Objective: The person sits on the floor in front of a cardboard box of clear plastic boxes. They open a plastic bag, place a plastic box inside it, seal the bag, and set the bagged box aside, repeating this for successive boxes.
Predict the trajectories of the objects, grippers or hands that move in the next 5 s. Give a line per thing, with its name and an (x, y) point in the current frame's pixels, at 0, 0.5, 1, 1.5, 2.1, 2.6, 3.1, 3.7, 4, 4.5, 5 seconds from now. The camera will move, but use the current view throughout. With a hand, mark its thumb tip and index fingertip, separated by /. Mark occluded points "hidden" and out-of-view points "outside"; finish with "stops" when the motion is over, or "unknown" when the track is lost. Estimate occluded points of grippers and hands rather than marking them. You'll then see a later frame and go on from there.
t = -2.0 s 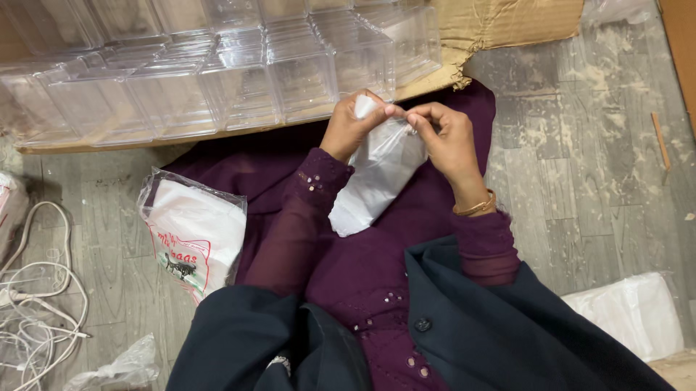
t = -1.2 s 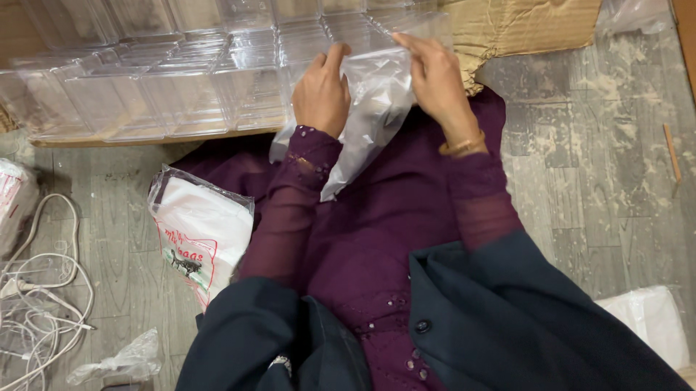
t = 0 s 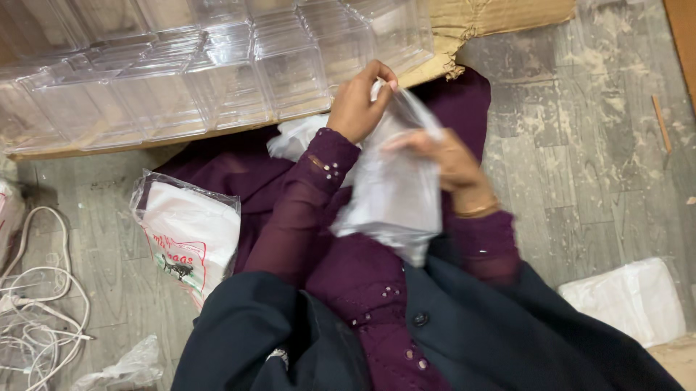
bunch of clear plastic bags: (304, 139) (362, 146) (354, 144) (353, 141) (346, 166) (281, 154) (310, 151) (288, 132) (366, 148) (362, 149) (367, 168)
clear plastic bag: (394, 179) (532, 133) (601, 13) stops
clear plastic box: (400, 190) (532, 130) (601, 13) stops
clear plastic bag: hidden hidden hidden (356, 120) (346, 154) (306, 103) (328, 110) (363, 187) (518, 146) (572, 34) (572, 34)
clear plastic box: hidden hidden hidden hidden (288, 80) (288, 81) (334, 93) (369, 198) (514, 154) (572, 34) (572, 34)
small crumpled plastic wrapper: hidden hidden hidden hidden hidden hidden hidden hidden hidden (534, 133) (419, 79)
left hand: (392, 84)/(389, 80) (372, 73)/(384, 92) (348, 65)/(370, 86) (365, 95)/(357, 92) (330, 96)/(335, 117) (246, 79)/(241, 48) (295, 81)/(299, 70) (369, 82)/(371, 76) (356, 76)/(367, 72) (339, 79)/(360, 87) (364, 108)/(378, 114)
right hand: (416, 138)/(392, 145) (568, 130)/(560, 124) (374, 129)/(376, 116) (395, 103)/(394, 96) (384, 99)/(376, 109) (326, 54)/(301, 35) (378, 70)/(371, 55) (382, 147)/(360, 123) (540, 137)/(529, 136) (560, 118)/(560, 116) (413, 126)/(412, 108)

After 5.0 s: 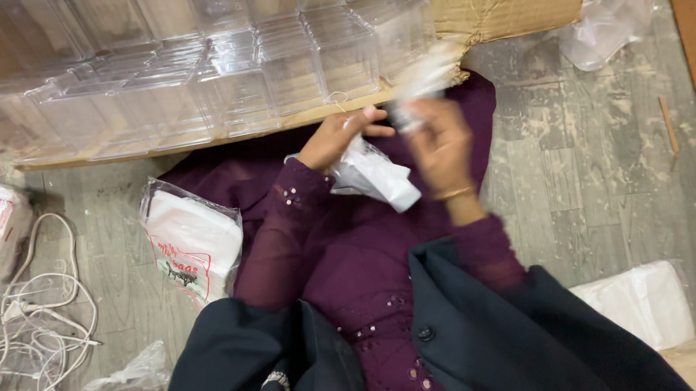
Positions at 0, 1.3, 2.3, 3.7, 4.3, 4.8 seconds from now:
bunch of clear plastic bags: (372, 174) (331, 179) (248, 165) (346, 145) (356, 140) (358, 147)
clear plastic bag: hidden (321, 154) (217, 60) (527, 116) (555, 40) (555, 40)
clear plastic box: hidden hidden (225, 90) (527, 116) (555, 40) (555, 40)
left hand: (369, 114)/(382, 119) (318, 131)/(319, 121) (203, 93)/(193, 73) (317, 77)/(341, 99) (363, 98)/(364, 87) (341, 69)/(348, 89)
right hand: (418, 131)/(417, 114) (334, 117)/(336, 113) (281, 60)/(262, 49) (558, 123)/(559, 122) (383, 107)/(381, 103) (425, 77)/(419, 96)

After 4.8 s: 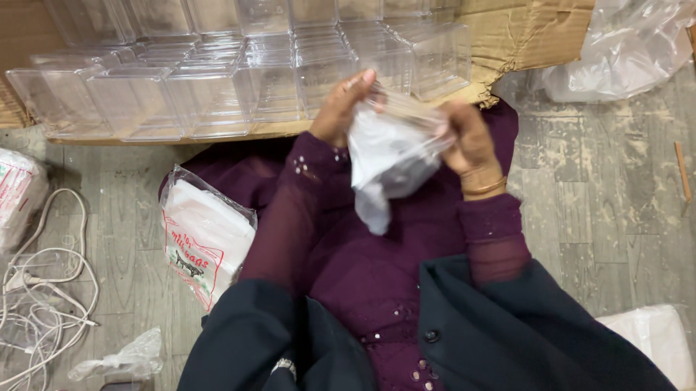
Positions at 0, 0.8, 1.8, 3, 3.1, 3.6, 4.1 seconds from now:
bunch of clear plastic bags: (381, 157) (380, 182) (410, 176) (370, 159) (363, 160) (351, 172) (361, 181)
clear plastic bag: (397, 141) (446, 169) (569, 126) (588, 124) stops
clear plastic box: hidden (446, 191) (571, 123) (588, 112) stops
clear plastic bag: hidden hidden hidden hidden hidden (403, 108) (405, 128)
left hand: (374, 81)/(378, 101) (416, 80)/(416, 80) (403, 87)/(419, 102) (343, 67)/(346, 87) (354, 66)/(351, 86) (365, 71)/(353, 78) (368, 88)/(372, 84)
right hand: (456, 98)/(447, 115) (484, 92)/(483, 86) (596, 137)/(590, 131) (508, 81)/(482, 96) (473, 52)/(450, 57) (441, 54)/(440, 51) (448, 89)/(447, 82)

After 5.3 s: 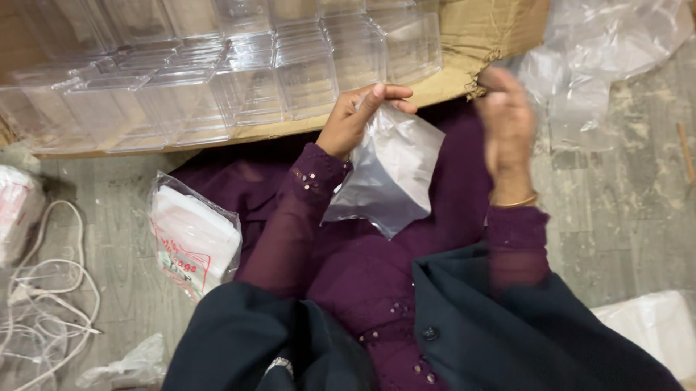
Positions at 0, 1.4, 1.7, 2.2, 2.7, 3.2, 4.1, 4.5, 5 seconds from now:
bunch of clear plastic bags: (386, 168) (331, 163) (342, 173) (404, 186) (398, 181) (376, 180) (218, 167) (270, 181) (271, 179)
clear plastic bag: hidden (359, 139) (390, 165) (525, 128) (524, 118) (523, 107) stops
clear plastic box: hidden (355, 110) (399, 181) (523, 128) (523, 115) (524, 96) hidden hidden hidden
clear plastic bag: hidden hidden hidden hidden hidden (379, 158) (203, 115) (278, 145) (324, 174)
clear plastic box: hidden hidden hidden hidden hidden hidden (185, 88) (265, 128) (339, 176)
left hand: (381, 88)/(408, 94) (315, 93)/(321, 88) (328, 101)/(330, 98) (400, 114)/(407, 114) (401, 122)/(414, 113) (367, 112)/(367, 109) (147, 96)/(143, 65) (220, 116)/(221, 112) (247, 108)/(252, 105)
right hand: (490, 105)/(498, 81) (398, 90)/(391, 82) (395, 108)/(389, 98) (586, 115)/(552, 110) (530, 85)/(516, 71) (403, 116)/(396, 111) (235, 63)/(200, 42) (289, 91)/(283, 86) (352, 96)/(334, 112)

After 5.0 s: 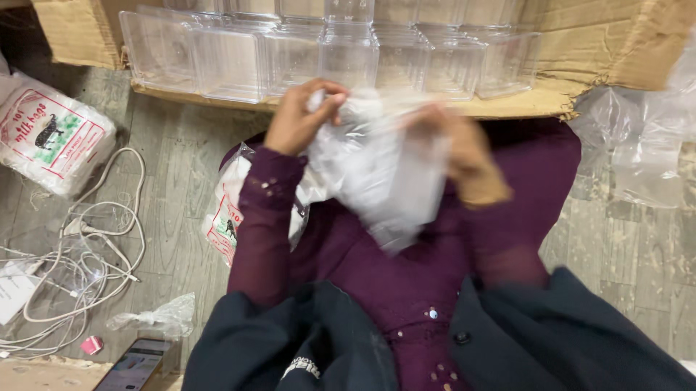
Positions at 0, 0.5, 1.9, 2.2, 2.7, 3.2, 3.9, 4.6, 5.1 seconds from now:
bunch of clear plastic bags: (343, 168) (360, 179) (337, 152) (312, 178) (261, 139) (298, 151) (366, 210) (357, 204) (356, 205)
clear plastic bag: (391, 174) (616, 144) stops
clear plastic box: (411, 179) (613, 144) stops
clear plastic bag: hidden hidden (338, 123) (307, 136) (251, 88) (330, 142) (414, 143) (427, 123) (429, 128)
clear plastic box: hidden hidden hidden hidden (240, 60) (327, 134) (416, 159) (418, 149) (420, 155)
left hand: (340, 97)/(341, 94) (354, 102)/(368, 95) (313, 94)/(324, 101) (259, 88)/(260, 104) (199, 49)/(203, 31) (281, 96)/(286, 96) (369, 114)/(402, 124) (399, 121)/(410, 116) (405, 132)/(411, 127)
right hand: (436, 106)/(412, 117) (657, 151)/(638, 139) (365, 84)/(353, 78) (375, 78)/(365, 97) (291, 58)/(269, 33) (348, 85)/(341, 88) (443, 100)/(423, 100) (414, 199)/(456, 102) (416, 197)/(451, 105)

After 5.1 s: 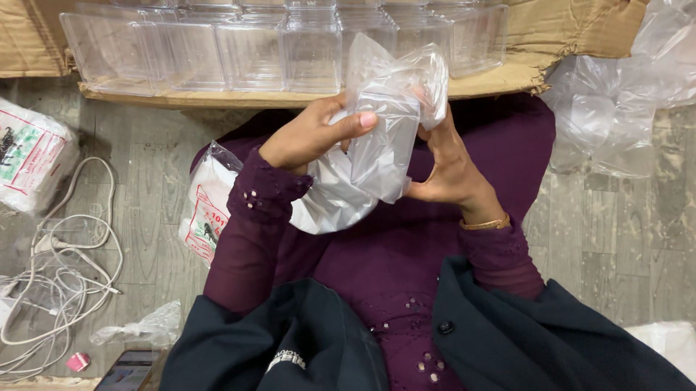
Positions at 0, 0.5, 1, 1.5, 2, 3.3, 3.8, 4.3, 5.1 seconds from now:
bunch of clear plastic bags: (329, 199) (331, 204) (335, 201) (336, 199) (352, 209) (393, 186) (359, 190) (348, 207) (313, 138)
clear plastic bag: (391, 114) (394, 114) (395, 110) (401, 111) (402, 108) (604, 111) stops
clear plastic box: (385, 143) (386, 141) (386, 142) (395, 143) (390, 140) (604, 111) stops
clear plastic bag: hidden hidden hidden hidden hidden (441, 98) (381, 107) (390, 121) (339, 70)
clear plastic box: hidden hidden hidden hidden hidden hidden hidden (372, 49) (331, 64)
left hand: (372, 120)/(381, 113) (376, 120)/(386, 112) (367, 117)/(380, 116) (367, 115)/(380, 124) (373, 111)/(397, 102) (398, 112)/(409, 103) (368, 126)/(373, 101) (346, 166)/(333, 172) (285, 53)/(291, 41)
right hand: (391, 185)/(416, 88) (391, 180)/(418, 90) (393, 190)/(423, 94) (395, 196)/(444, 101) (393, 190)/(433, 96) (640, 81)/(609, 61) (430, 106)/(423, 104) (408, 159)/(407, 156) (366, 51)/(356, 31)

